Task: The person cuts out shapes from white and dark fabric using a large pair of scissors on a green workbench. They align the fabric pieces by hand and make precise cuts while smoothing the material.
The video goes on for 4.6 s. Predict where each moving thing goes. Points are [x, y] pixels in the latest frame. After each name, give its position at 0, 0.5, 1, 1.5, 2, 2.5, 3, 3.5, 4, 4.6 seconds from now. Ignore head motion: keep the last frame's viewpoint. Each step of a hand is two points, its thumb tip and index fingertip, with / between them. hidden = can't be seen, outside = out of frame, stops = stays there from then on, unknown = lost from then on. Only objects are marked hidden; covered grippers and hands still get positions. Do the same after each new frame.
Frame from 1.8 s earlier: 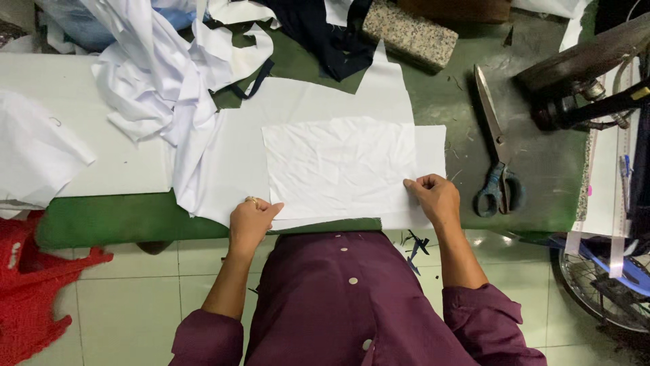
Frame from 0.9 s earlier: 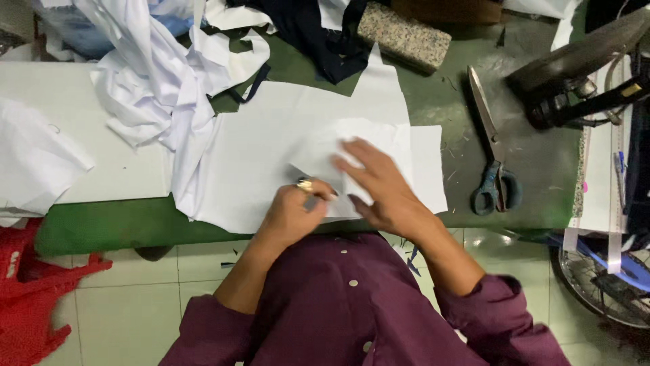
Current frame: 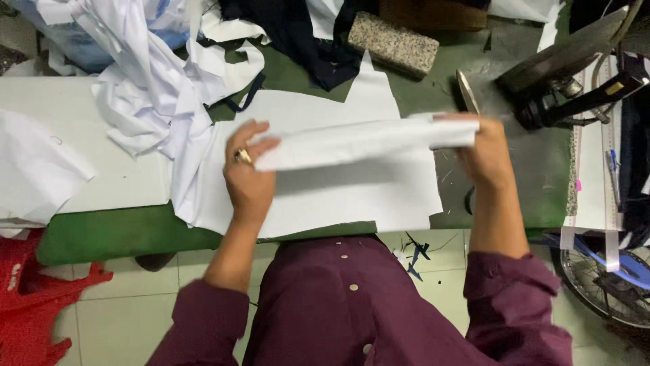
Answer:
large blue-handled scissors: [468, 100] [468, 100] [468, 100] [468, 100] [468, 100] [468, 100] [468, 100] [468, 100] [491, 151] [493, 323]
wrinkled white fabric rectangle: [361, 142] [357, 170] [358, 171] [358, 175] [359, 177] [358, 176] [359, 173] [356, 176] stops
left hand: [272, 146]/[278, 147] [290, 205]/[302, 202] [289, 209]/[302, 207] [288, 214]/[298, 206] [299, 204]/[300, 191] [295, 197]/[296, 188] [300, 195]/[293, 187] [288, 208]/[283, 206] [373, 219]/[370, 222] [421, 217]/[416, 217]
right hand: [443, 131]/[440, 124] [418, 176]/[432, 163] [424, 194]/[444, 177] [422, 196]/[444, 180] [423, 198]/[443, 183] [423, 196]/[441, 183] [429, 193]/[446, 176] [453, 190]/[466, 178] [482, 201]/[505, 172] [464, 345]/[449, 338]

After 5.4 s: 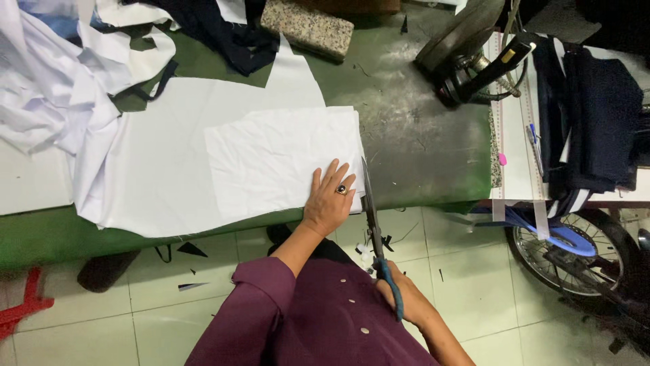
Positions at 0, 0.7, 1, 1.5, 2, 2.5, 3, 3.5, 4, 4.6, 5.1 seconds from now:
large blue-handled scissors: [377, 242] [374, 233] [370, 219] [365, 202] [363, 194] [382, 197] [429, 175] [418, 173] [400, 180] [366, 185] [350, 187]
left hand: [352, 191]/[352, 178] [350, 190]/[352, 177] [347, 190]/[351, 174] [344, 191]/[351, 174] [342, 189]/[349, 173] [345, 188]/[347, 171] [356, 207]/[355, 213] [344, 211]/[339, 210] [344, 212]/[338, 209] [341, 216]/[331, 212] [341, 215]/[342, 215]
right hand: [376, 281]/[380, 281] [374, 269]/[372, 267] [368, 256]/[374, 258] [362, 239]/[364, 238] [356, 231]/[357, 233] [395, 232]/[386, 227] [474, 182]/[464, 181] [466, 171]/[463, 168] [451, 181]/[438, 185] [412, 192]/[405, 192] [393, 195]/[386, 193]

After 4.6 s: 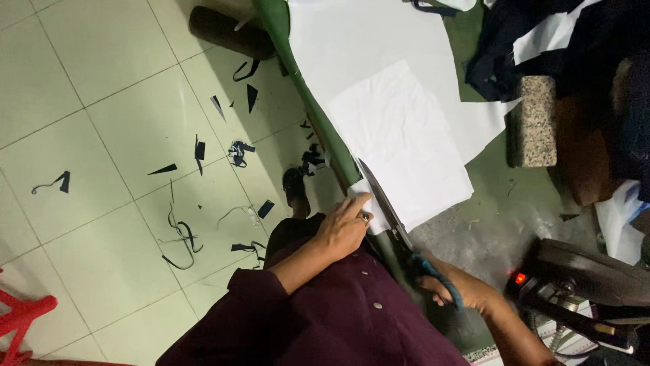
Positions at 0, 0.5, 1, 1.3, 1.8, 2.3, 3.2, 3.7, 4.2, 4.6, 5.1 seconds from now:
large blue-handled scissors: [402, 235] [395, 219] [390, 204] [382, 188] [376, 170] [317, 202] [276, 123] [312, 105] [336, 82] [339, 88] [428, 284]
small white fabric scrap: [366, 203] [367, 203] [367, 203] [368, 204] [376, 213] [282, 152] hidden hidden hidden hidden hidden
left hand: [369, 219]/[368, 208] [371, 218]/[367, 220] [369, 220]/[366, 220] [371, 213]/[374, 210] [372, 202]/[373, 199] [275, 135]/[278, 139] [320, 78]/[342, 65] [318, 80]/[340, 67] [318, 77]/[341, 64] [320, 79]/[341, 69] [349, 101]/[357, 89]
right hand: [420, 282]/[415, 275] [412, 263]/[407, 256] [402, 246]/[401, 243] [396, 231]/[394, 226] [392, 213]/[391, 211] [305, 230]/[303, 226] [234, 127]/[243, 132] [268, 106]/[281, 120] [290, 81]/[292, 95] [297, 96]/[298, 105] [400, 300]/[401, 304]

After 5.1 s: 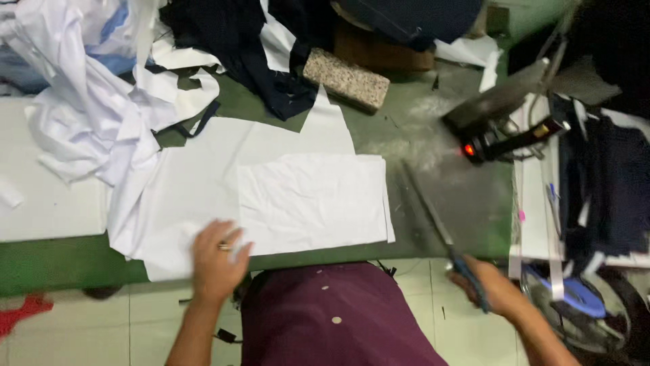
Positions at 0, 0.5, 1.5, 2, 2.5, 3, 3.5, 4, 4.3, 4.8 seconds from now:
large blue-handled scissors: [444, 239] [455, 192] [470, 181] [466, 186] [464, 188] [461, 182] [473, 186] [447, 175] [411, 173] [391, 172]
left hand: [253, 244]/[246, 231] [343, 248]/[339, 239] [354, 251]/[353, 237] [350, 198]/[337, 193] [361, 235]/[357, 245] [353, 226]/[356, 230] [347, 238]/[349, 252] [341, 210]/[316, 190] [345, 207]/[314, 185] [344, 206]/[311, 183]
right hand: [448, 274]/[451, 271] [489, 221]/[483, 216] [513, 203]/[494, 194] [508, 211]/[490, 201] [507, 214]/[489, 202] [505, 209]/[495, 201] [513, 209]/[511, 209] [492, 196]/[477, 186] [455, 192]/[442, 180] [433, 194]/[424, 182]

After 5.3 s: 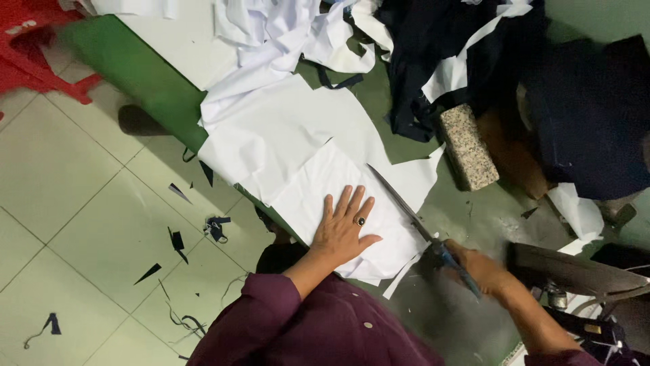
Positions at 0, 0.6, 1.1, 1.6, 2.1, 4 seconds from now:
large blue-handled scissors: [422, 230] [424, 197] [398, 194] [395, 196] [464, 294] [459, 291]
right hand: [444, 264]/[440, 248] [455, 231]/[444, 206] [422, 231]/[417, 211] [410, 233]/[413, 211] [442, 322]/[468, 317] [431, 247]/[428, 247]

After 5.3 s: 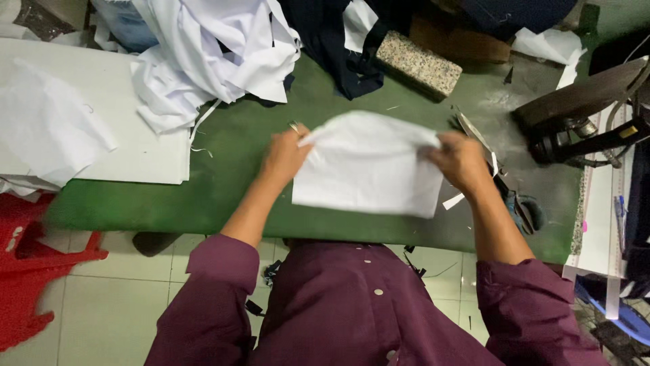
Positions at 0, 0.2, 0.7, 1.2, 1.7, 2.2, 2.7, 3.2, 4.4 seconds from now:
wrinkled white fabric rectangle: [368, 163] [369, 123] [338, 171] stops
white fabric panel: [53, 124] [53, 124] [53, 124] [53, 124] outside outside [316, 164] [321, 158] [331, 168]
left hand: [309, 147]/[308, 137] [290, 128]/[291, 115] [271, 188]/[275, 188] [280, 182]/[282, 184] [113, 148]/[94, 136] [131, 114]/[120, 112] [292, 149]/[304, 162] [317, 192]/[313, 193] [286, 182]/[275, 186]
right hand: [423, 155]/[428, 154] [438, 142]/[438, 137] [388, 211]/[377, 204] [352, 181]/[368, 154] [341, 179]/[367, 151] [325, 192]/[356, 151] [384, 199]/[382, 184] [345, 197]/[341, 180] [397, 175]/[402, 182]

